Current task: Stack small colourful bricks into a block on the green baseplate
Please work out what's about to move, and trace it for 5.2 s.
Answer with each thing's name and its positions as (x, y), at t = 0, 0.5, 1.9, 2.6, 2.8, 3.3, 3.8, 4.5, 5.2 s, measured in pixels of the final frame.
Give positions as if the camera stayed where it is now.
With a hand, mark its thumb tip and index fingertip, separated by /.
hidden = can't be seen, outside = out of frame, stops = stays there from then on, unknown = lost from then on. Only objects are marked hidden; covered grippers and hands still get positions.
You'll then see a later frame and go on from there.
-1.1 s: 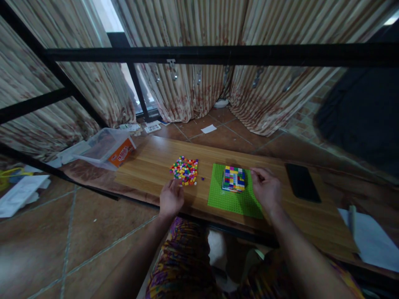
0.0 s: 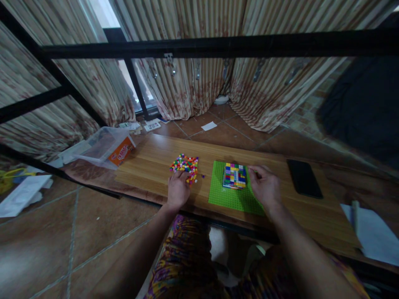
left hand: (185, 181)/(191, 175) (187, 165)/(191, 163) unknown

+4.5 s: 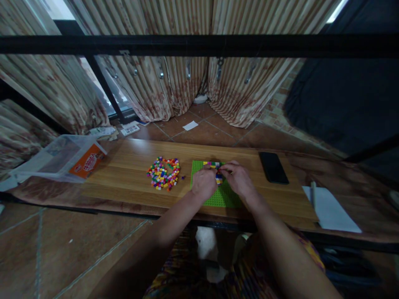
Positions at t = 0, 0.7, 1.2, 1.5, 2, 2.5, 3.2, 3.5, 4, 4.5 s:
left hand: (212, 178)/(215, 175) (213, 177)/(215, 175) (213, 177)/(216, 175) (188, 177)/(193, 174) (165, 173)/(168, 172) (176, 171)/(178, 168) (214, 171)/(214, 172) stops
right hand: (222, 170)/(218, 171) (220, 169)/(220, 166) (219, 169)/(219, 166) (225, 161)/(224, 164) (225, 163)/(225, 165) (225, 164)/(224, 166) (227, 163)/(224, 164) (228, 162)/(225, 163) (223, 167)/(220, 168) (222, 167)/(219, 168)

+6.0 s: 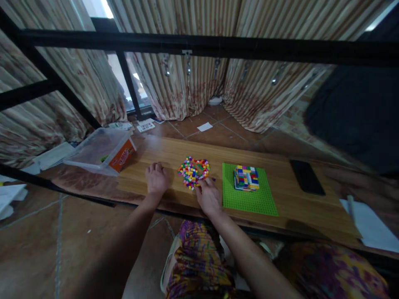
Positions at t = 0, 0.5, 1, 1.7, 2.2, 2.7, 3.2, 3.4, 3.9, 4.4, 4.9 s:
small yellow brick: hidden hidden hidden (232, 185) (263, 180) (255, 175) (256, 175) (257, 176) hidden hidden hidden
right hand: (197, 188)/(196, 185) (194, 183)/(196, 184) (194, 184)/(196, 184) (231, 187)/(232, 185) (265, 180)/(263, 181) (257, 176)/(255, 177) (258, 177)/(254, 177) (259, 178)/(253, 178) (269, 187)/(264, 181) (218, 183)/(212, 180) (212, 183)/(207, 183)

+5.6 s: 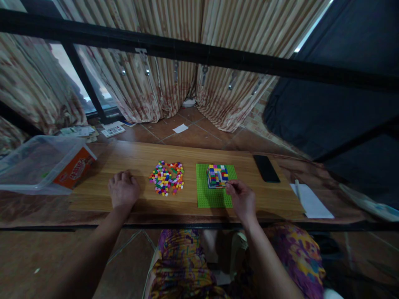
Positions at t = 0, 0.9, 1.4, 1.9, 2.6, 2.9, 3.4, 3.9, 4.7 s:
small purple brick: (227, 184) (222, 173) (222, 173) hidden hidden hidden hidden hidden hidden
small red brick: hidden hidden hidden hidden hidden hidden (176, 194) (227, 189) (224, 175)
right hand: (226, 183)/(226, 184) (223, 173)/(226, 173) (221, 172)/(225, 171) (237, 173)/(237, 176) (188, 201)/(183, 200) (175, 197)/(171, 196) (177, 201)/(173, 204) (228, 192)/(225, 190) (226, 176)/(222, 177)

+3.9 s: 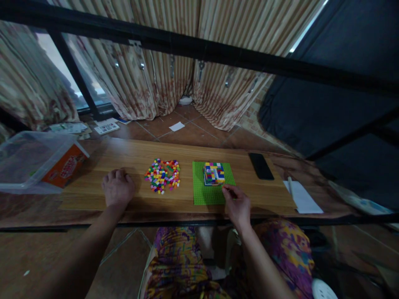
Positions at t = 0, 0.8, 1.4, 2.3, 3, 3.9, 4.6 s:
small red brick: (223, 186) (220, 173) (219, 174) hidden hidden hidden hidden
right hand: (224, 189)/(221, 188) (222, 174)/(219, 175) (221, 174)/(217, 178) (225, 182)/(221, 180) (179, 190)/(173, 189) (192, 187)/(188, 187) (225, 173)/(223, 174)

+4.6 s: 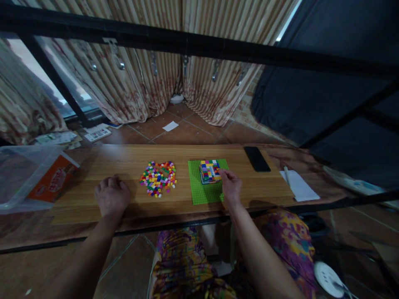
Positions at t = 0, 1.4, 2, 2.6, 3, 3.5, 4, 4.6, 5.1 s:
small orange-yellow brick: hidden hidden hidden hidden (177, 181) (187, 189) (225, 174) (222, 171) (221, 171)
right hand: (221, 170)/(219, 171) (219, 169)/(220, 172) (228, 167)/(226, 173) (188, 188)/(184, 186) (178, 183)/(174, 182) (188, 189)/(186, 189) (225, 174)/(224, 174) (222, 172)/(221, 172) (223, 173)/(219, 172)

